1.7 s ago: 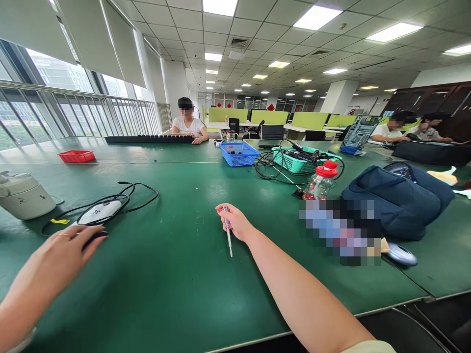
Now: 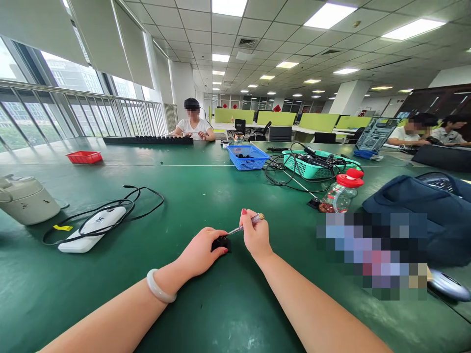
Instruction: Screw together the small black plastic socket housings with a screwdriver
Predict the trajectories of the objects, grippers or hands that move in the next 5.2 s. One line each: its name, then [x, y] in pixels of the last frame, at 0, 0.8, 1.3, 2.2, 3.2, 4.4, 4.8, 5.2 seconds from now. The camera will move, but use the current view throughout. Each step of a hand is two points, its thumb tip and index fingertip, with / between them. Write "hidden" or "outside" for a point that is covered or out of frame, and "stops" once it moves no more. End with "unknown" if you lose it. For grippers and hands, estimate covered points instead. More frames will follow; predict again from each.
small clear-handled screwdriver: [247, 225] [242, 220] [242, 223] [244, 213] [237, 226] [217, 263] [214, 265] [217, 257]
left hand: [226, 248]/[229, 237] [224, 248]/[230, 236] [223, 248]/[229, 235] [222, 244]/[225, 232] [220, 243]/[224, 231] stops
right hand: [243, 209]/[245, 229] [235, 209]/[241, 226] [231, 218]/[238, 230] [245, 212]/[251, 201] [240, 229]/[239, 216] [222, 267]/[207, 283] [212, 280]/[203, 294] [207, 289]/[208, 297]

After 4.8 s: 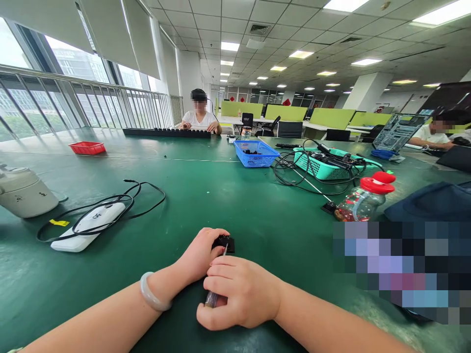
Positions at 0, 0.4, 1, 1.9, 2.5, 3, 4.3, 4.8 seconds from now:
small clear-handled screwdriver: [217, 277] [220, 267] [216, 277] [219, 274] [220, 273] [218, 277] [246, 244] [222, 272]
right hand: [214, 297]/[203, 313] [208, 305]/[209, 314] [206, 320]/[206, 329] [212, 306]/[207, 319] [214, 303]/[207, 316] [207, 315]/[205, 326] [244, 245]/[242, 245] [215, 295]/[207, 295]

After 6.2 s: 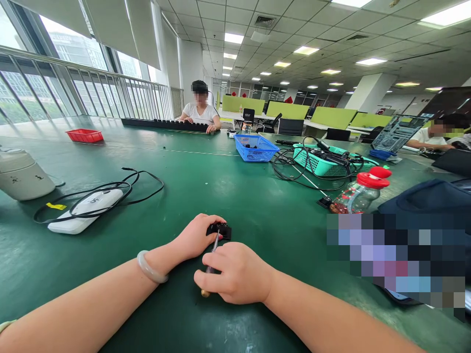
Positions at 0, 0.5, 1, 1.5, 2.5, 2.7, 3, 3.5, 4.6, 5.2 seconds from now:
small clear-handled screwdriver: [212, 261] [216, 245] [219, 260] [221, 266] [221, 265] [221, 267] [223, 267] [223, 267] [225, 260] [228, 258]
right hand: [208, 276]/[200, 278] [209, 268]/[206, 270] [216, 279]/[205, 277] [200, 303]/[226, 289] [198, 303]/[225, 286] [198, 297]/[224, 286] [199, 292]/[225, 283] [200, 288]/[225, 284] [203, 279]/[226, 279] [205, 286]/[230, 276]

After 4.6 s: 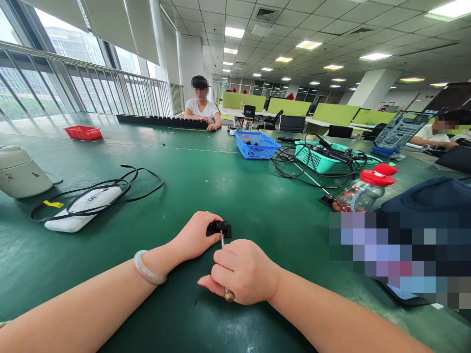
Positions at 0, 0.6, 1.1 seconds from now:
right hand: [202, 280]/[226, 279] [204, 287]/[230, 276] [205, 274]/[228, 268]

